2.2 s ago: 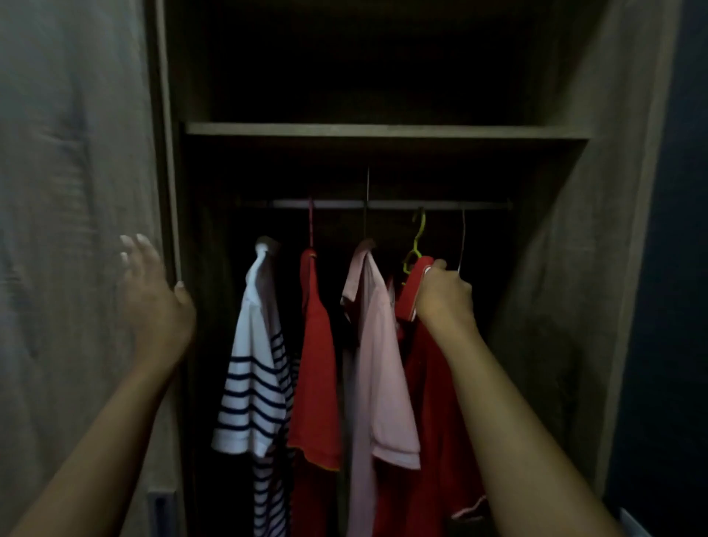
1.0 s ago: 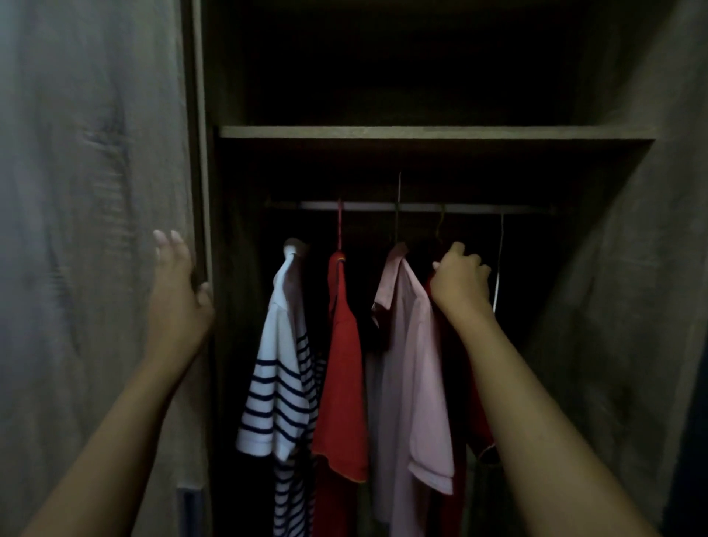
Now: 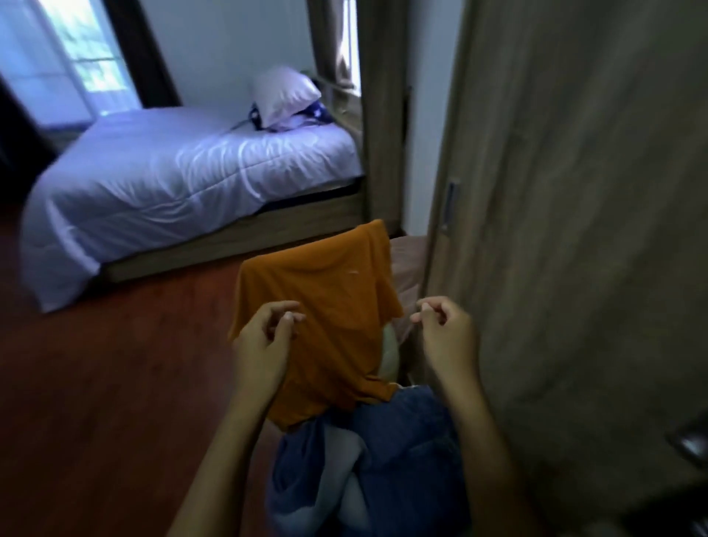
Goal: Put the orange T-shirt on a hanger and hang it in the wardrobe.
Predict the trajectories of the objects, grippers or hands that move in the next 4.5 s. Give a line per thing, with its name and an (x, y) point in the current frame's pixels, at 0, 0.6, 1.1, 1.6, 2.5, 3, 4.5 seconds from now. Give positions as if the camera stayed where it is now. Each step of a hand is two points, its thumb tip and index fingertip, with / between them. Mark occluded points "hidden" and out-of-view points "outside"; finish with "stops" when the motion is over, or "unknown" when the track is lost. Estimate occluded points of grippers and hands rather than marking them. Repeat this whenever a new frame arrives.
orange T-shirt: (326, 316) (317, 306) (332, 313) (354, 325) (355, 341) (337, 349) outside
left hand: (287, 311)/(299, 302) (260, 278)/(241, 281) unknown
right hand: (427, 305)/(415, 303) (361, 239)/(377, 236) unknown

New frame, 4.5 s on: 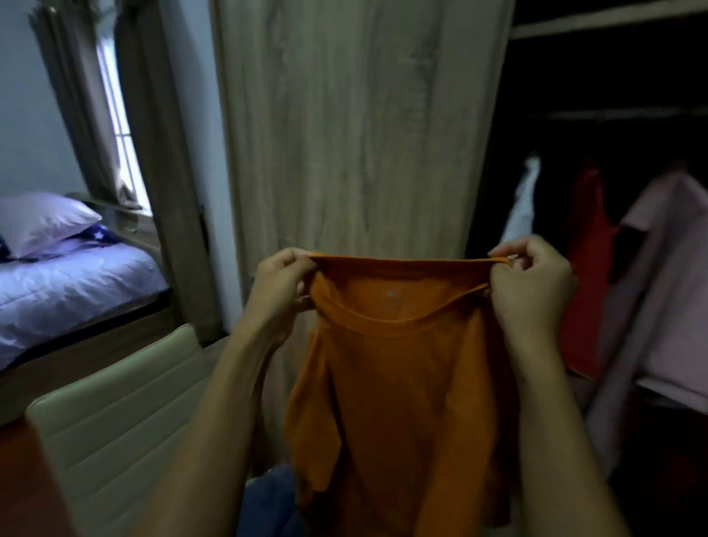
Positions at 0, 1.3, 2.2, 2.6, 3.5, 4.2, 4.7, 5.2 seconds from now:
orange T-shirt: (404, 399) (592, 359) (537, 381) (448, 392) (406, 404) (455, 412) (463, 434) (475, 423)
white wire hanger: hidden outside outside (590, 255) (473, 276) (500, 299) (485, 276) (490, 266)
left hand: (325, 262)/(330, 264) (584, 215)/(574, 228) (521, 223)/(517, 234) (442, 235)/(442, 244) (390, 251)/(392, 257) (334, 252)/(338, 258) (382, 260)/(375, 280) (393, 287)/(380, 296)
right hand: (515, 269)/(497, 257) outside outside (575, 236)/(594, 236) (490, 234)/(471, 234) (489, 295)/(490, 310) (461, 271)/(469, 280) (474, 253)/(469, 259)

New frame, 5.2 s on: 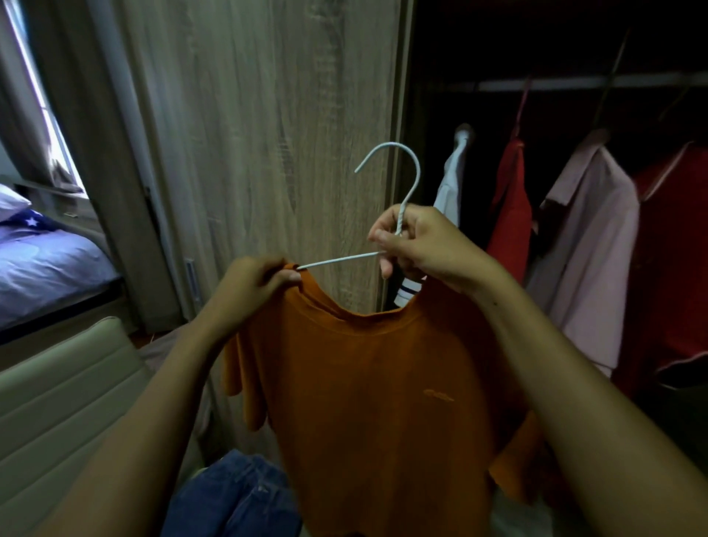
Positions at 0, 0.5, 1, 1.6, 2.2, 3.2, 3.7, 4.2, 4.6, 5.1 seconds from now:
orange T-shirt: (376, 410) (352, 388) (368, 375) (441, 424) outside outside outside outside outside outside
white wire hanger: (393, 246) (376, 212) (364, 207) (446, 271) (701, 496) outside outside outside outside outside
left hand: (299, 271)/(289, 281) (278, 227)/(285, 236) (268, 227)/(279, 232) (361, 274)/(364, 289) (540, 381)/(549, 393) (655, 214)/(656, 150) (632, 204)/(639, 167) (639, 212)/(645, 184) (633, 217)/(639, 184) (466, 300)/(472, 286)
right hand: (375, 232)/(372, 238) (456, 251)/(447, 260) (495, 258)/(492, 265) (544, 382)/(518, 371) outside outside outside outside outside (577, 327)/(576, 302)

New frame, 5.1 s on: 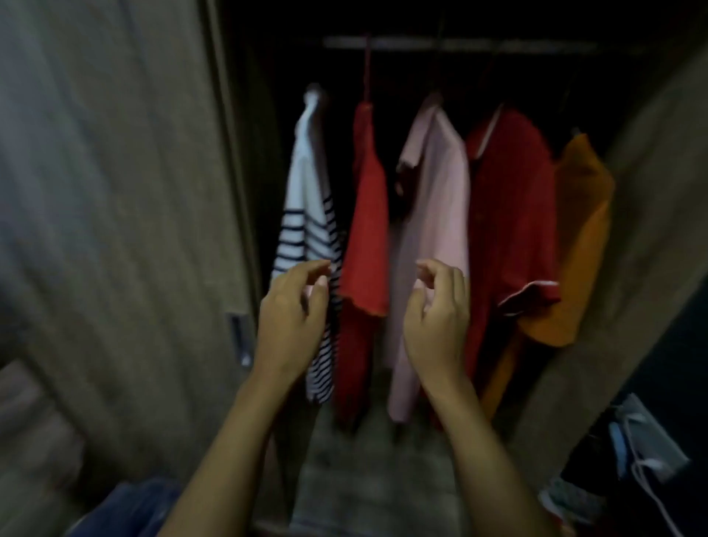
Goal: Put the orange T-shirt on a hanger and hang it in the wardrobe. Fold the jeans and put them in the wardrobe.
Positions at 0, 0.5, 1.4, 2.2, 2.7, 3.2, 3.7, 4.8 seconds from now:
blue jeans: (127, 512) (127, 512) outside outside outside outside outside outside
left hand: (321, 279)/(328, 262) (22, 529)/(42, 512) (102, 510)/(104, 488) (112, 510)/(103, 497) outside outside unknown
right hand: (423, 286)/(421, 263) (187, 468)/(182, 457) (182, 503)/(188, 489) (187, 518)/(192, 513) (101, 499)/(106, 495) outside outside unknown

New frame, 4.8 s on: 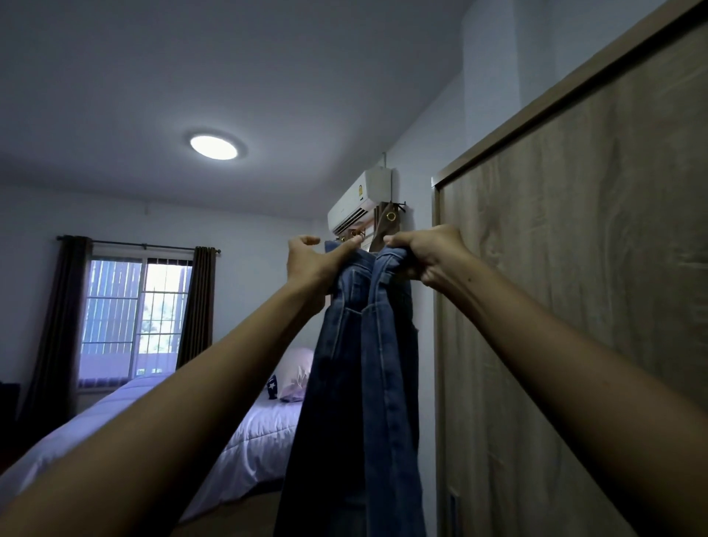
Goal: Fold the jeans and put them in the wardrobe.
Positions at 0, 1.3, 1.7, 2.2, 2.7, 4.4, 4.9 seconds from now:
blue jeans: (360, 399) (381, 414) (373, 406) (381, 409) (362, 426) (393, 518) outside
left hand: (363, 239)/(330, 243) (358, 258)/(360, 265) (350, 260)/(363, 251) (342, 237)/(345, 236) (332, 364)/(334, 371) unknown
right hand: (380, 244)/(386, 243) (411, 258)/(418, 273) (389, 268)/(396, 259) (393, 282)/(383, 265) (383, 276)/(383, 273) (417, 275)/(421, 281) (473, 328)/(467, 345)

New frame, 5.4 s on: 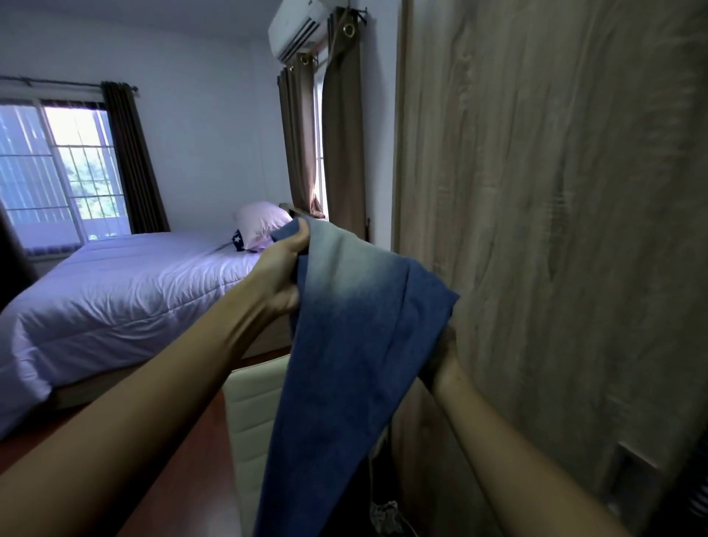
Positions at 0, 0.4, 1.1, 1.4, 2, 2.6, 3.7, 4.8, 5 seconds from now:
blue jeans: (354, 343) (336, 362) (369, 357) (369, 370) (361, 368) (356, 368) (354, 366) (364, 469) (367, 440)
left hand: (309, 218)/(335, 233) (293, 234)/(309, 249) (303, 270)/(310, 269) (324, 242)/(324, 250) (299, 223)/(283, 236) (294, 274)/(297, 243) (294, 253)/(279, 241) (300, 358)/(291, 348) (305, 378)/(297, 363)
right hand: (414, 318)/(411, 304) (382, 311)/(364, 318) (400, 216)/(397, 224) (425, 235)/(431, 244) (416, 232)/(422, 235) (401, 247)/(410, 211) (400, 252)/(407, 228) (407, 346)/(420, 343) (421, 366)/(434, 366)

